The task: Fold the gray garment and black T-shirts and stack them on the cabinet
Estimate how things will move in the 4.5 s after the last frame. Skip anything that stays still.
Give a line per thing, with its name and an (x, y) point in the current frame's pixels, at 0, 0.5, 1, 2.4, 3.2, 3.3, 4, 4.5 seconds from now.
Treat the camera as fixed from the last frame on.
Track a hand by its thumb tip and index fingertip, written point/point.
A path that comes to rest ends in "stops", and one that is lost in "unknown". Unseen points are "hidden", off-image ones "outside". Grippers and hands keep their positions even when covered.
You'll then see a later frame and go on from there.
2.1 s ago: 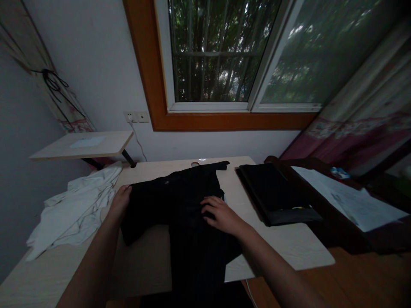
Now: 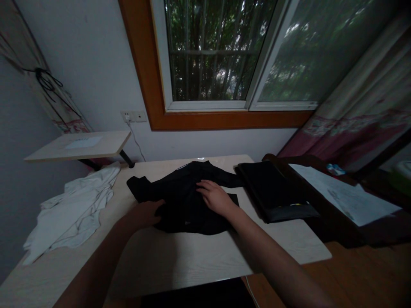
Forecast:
black Nike T-shirt: (189, 198) (191, 194) (198, 193) (179, 227) (190, 215) (190, 215) (184, 217) (185, 216)
left hand: (158, 217)/(165, 205) (157, 200)/(158, 200) (170, 223)/(172, 198) (151, 184)/(156, 183) (151, 196)/(151, 181) (148, 196)/(147, 179) (144, 211)/(150, 204) (144, 217)/(156, 209)
right hand: (203, 195)/(195, 191) (214, 220)/(215, 219) (234, 191)/(235, 187) (188, 215)/(184, 216) (227, 179)/(223, 165) (227, 178)/(223, 166) (218, 212)/(213, 199) (222, 203)/(215, 201)

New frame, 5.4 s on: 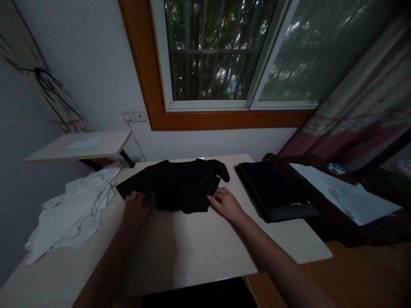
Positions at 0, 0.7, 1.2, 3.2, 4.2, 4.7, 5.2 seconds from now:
black Nike T-shirt: (181, 186) (181, 182) (187, 186) (187, 212) (189, 208) (189, 207) (188, 194)
left hand: (149, 202)/(148, 198) (172, 204)/(163, 188) (168, 198)/(160, 191) (145, 207)/(147, 207) (153, 193)/(153, 186) (148, 201)/(151, 199) (152, 189)/(155, 185)
right hand: (209, 198)/(212, 203) (197, 204)/(195, 199) unknown

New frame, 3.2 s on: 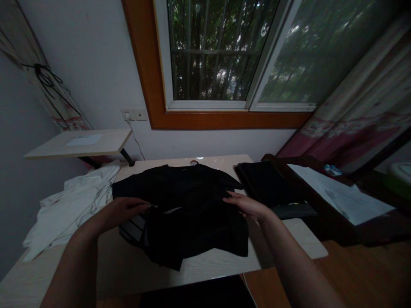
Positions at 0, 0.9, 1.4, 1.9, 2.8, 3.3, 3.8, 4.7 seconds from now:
black Nike T-shirt: (187, 210) (189, 207) (189, 206) (187, 193) (190, 193) (192, 204) (190, 212) (190, 223)
left hand: (146, 205)/(148, 206) (153, 192)/(153, 185) (149, 199)/(151, 197) (152, 187)/(155, 184) (164, 215)/(163, 200) (149, 211)/(150, 203) (144, 207)/(147, 204) (152, 208)/(155, 209)

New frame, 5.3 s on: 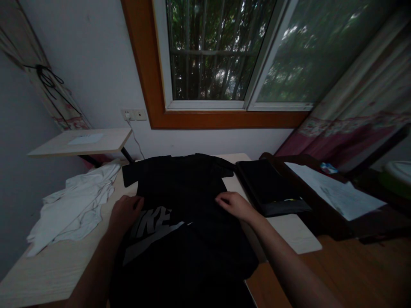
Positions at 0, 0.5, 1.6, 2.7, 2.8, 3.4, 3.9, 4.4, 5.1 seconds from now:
black Nike T-shirt: (185, 225) (183, 227) (178, 238) (178, 236) (178, 236) (179, 237) (176, 236) (178, 231) (178, 232)
left hand: (143, 200)/(142, 201) (150, 208)/(146, 216) (143, 203)/(144, 202) (153, 193)/(153, 184) (153, 193)/(153, 185) (149, 182)/(148, 182) (147, 181)/(144, 180) (146, 176)/(144, 176) (140, 175)/(138, 173)
right hand: (217, 201)/(216, 205) (219, 201)/(215, 202) (225, 189)/(222, 186) (233, 181)/(233, 173) (232, 184)/(231, 176) (203, 178)/(204, 176) (200, 176)/(201, 174) (203, 169)/(204, 166) (215, 161)/(217, 160)

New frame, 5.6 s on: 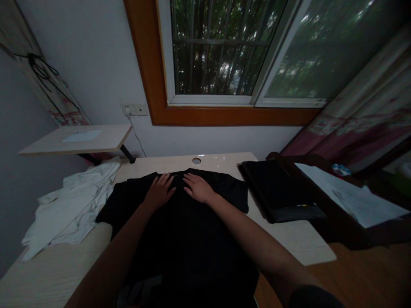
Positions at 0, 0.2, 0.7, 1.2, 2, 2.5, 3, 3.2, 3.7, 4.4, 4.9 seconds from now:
black Nike T-shirt: (182, 237) (182, 237) (180, 235) (186, 234) (187, 232) (184, 232) (179, 232) (179, 233) (180, 232) (179, 231) (173, 231)
left hand: (175, 189)/(175, 178) (173, 189)/(173, 177) (167, 186)/(168, 175) (169, 192)/(170, 182) (164, 184)/(165, 174) (150, 187)/(149, 177) (144, 188)/(144, 177) (143, 187)/(144, 176) (149, 181)/(148, 173) (168, 184)/(167, 174) (160, 183)/(160, 173)
right hand: (186, 187)/(183, 180) (187, 188)/(185, 179) (218, 187)/(215, 178) (226, 181)/(221, 173) (204, 184)/(202, 175) (206, 184)/(205, 175) (217, 180)/(216, 172) (217, 180)/(215, 172) (217, 179)/(216, 171) (222, 177)/(220, 170) (228, 179)/(233, 175)

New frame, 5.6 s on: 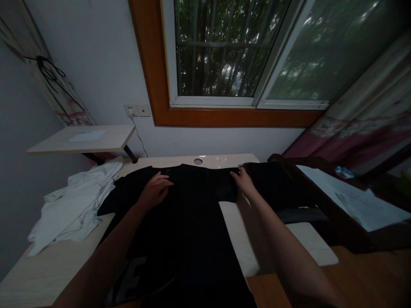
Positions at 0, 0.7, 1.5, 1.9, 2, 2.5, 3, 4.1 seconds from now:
black Nike T-shirt: (171, 231) (169, 232) (168, 233) (169, 233) (168, 233) (168, 233) (169, 232) (186, 230)
left hand: (168, 188)/(175, 186) (211, 207)/(217, 201) (189, 187)/(181, 176) (185, 194)/(187, 186) (183, 193)/(186, 187) (183, 192)/(186, 186) (184, 193)/(187, 186) (176, 199)/(176, 189)
right hand: (232, 172)/(234, 170) (222, 166)/(223, 162) (216, 205)/(213, 196) (219, 204)/(213, 199) (220, 204)/(213, 199) (209, 197)/(202, 191) (193, 185)/(197, 175) (214, 183)/(216, 174)

